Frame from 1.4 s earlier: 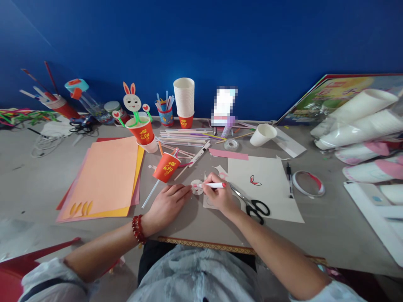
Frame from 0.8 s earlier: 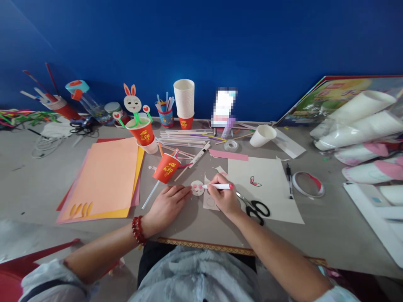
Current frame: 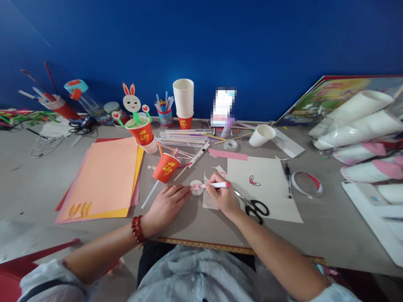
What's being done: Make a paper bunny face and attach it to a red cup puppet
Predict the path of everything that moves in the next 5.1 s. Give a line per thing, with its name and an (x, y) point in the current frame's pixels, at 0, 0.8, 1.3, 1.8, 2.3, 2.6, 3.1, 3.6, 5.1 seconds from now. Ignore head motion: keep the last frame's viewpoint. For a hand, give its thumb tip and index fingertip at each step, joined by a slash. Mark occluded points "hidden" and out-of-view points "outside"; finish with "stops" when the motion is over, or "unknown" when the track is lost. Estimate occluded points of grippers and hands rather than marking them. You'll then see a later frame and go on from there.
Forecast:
white marker with red ends: (217, 185) (218, 185) (227, 181) (218, 184) (217, 183) (223, 180) (231, 180) (225, 190) (219, 144)
left hand: (184, 201)/(192, 193) (184, 201)/(193, 193) (185, 200)/(192, 193) (185, 200)/(193, 193) (184, 201)/(193, 193) (184, 200)/(192, 193) (190, 199)/(191, 192) (209, 203)/(216, 186) (207, 152)/(208, 150)
right hand: (208, 183)/(212, 189) (210, 183)/(214, 189) (216, 181)/(217, 184) (211, 183)/(214, 188) (210, 183)/(214, 188) (215, 180)/(217, 184) (222, 181)/(224, 184) (216, 195)/(218, 198) (290, 169)/(283, 170)

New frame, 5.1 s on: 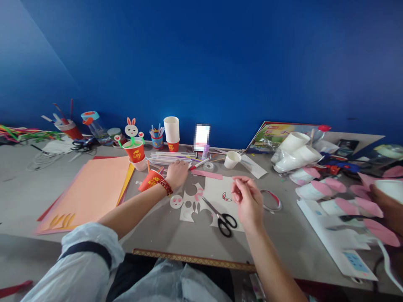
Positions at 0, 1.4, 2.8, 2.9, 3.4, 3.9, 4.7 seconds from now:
white marker with black tip: hidden (236, 180) (195, 199) stops
left hand: (188, 171)/(189, 169) (166, 196)/(164, 210) (169, 215)/(172, 212) stops
right hand: (236, 180)/(234, 181) (211, 172)/(211, 181) (179, 196)/(182, 200) stops

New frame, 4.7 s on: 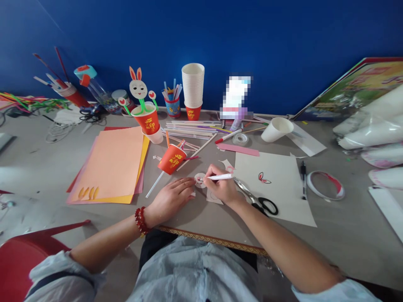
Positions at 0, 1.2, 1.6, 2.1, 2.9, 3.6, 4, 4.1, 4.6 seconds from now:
white marker with black tip: (219, 177) (219, 177) (220, 177) (220, 176) (220, 176) (227, 176) stops
right hand: (206, 177)/(210, 181) (206, 177)/(210, 181) (207, 177)/(211, 181) (207, 176)/(211, 181) (207, 176)/(211, 181) (214, 175)/(218, 180) stops

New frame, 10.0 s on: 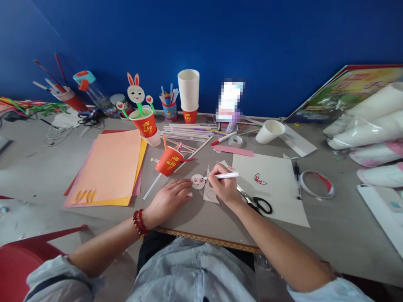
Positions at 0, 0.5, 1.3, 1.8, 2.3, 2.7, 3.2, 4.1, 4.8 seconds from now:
white marker with black tip: (223, 176) (221, 176) (239, 164) (256, 155) (266, 192) (262, 200) (265, 193) (255, 175) (280, 145)
left hand: (190, 195)/(192, 194) (190, 196)/(194, 194) (188, 195)/(191, 192) (184, 194)/(190, 193) (212, 193)/(216, 194) (224, 203)/(223, 208) (229, 199)/(224, 208) (226, 184)/(224, 186) (193, 189)/(203, 171)
right hand: (211, 175)/(215, 180) (207, 173)/(210, 177) (230, 157)/(230, 157) (257, 145)/(246, 149) (239, 185)/(242, 195) (235, 196)/(236, 203) (242, 190)/(240, 198) (238, 172)/(237, 181) (246, 165)/(249, 164)

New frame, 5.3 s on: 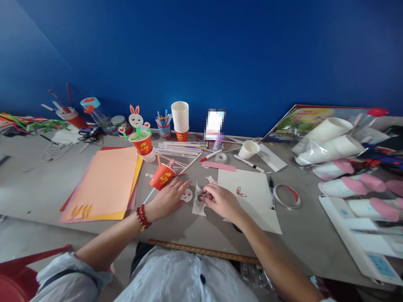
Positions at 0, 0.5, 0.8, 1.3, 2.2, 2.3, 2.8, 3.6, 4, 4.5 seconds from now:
round paper bunny face: (187, 195) (187, 195) (188, 197) (199, 186) (224, 166) (223, 165) (213, 165) (212, 167) (211, 170) (210, 170)
red paper cup with straw arms: (162, 177) (162, 177) (162, 177) (164, 176) (194, 195) (198, 196) (202, 203) stops
left hand: (183, 199)/(193, 182) (182, 199)/(193, 182) (182, 199)/(196, 185) (167, 173)/(159, 158) (199, 196)/(199, 176) (203, 199)/(202, 178) (209, 204)/(204, 184) (208, 207)/(206, 186) (207, 208)/(205, 187) (204, 199)/(204, 186)
right hand: (203, 197)/(203, 197) (200, 197)/(197, 194) (194, 192)/(193, 194) (205, 182)/(207, 185) (235, 161)/(234, 165) (233, 160)/(233, 164) (221, 159)/(222, 163) (218, 161)/(219, 163) (217, 163)/(217, 166) (216, 163)/(216, 166)

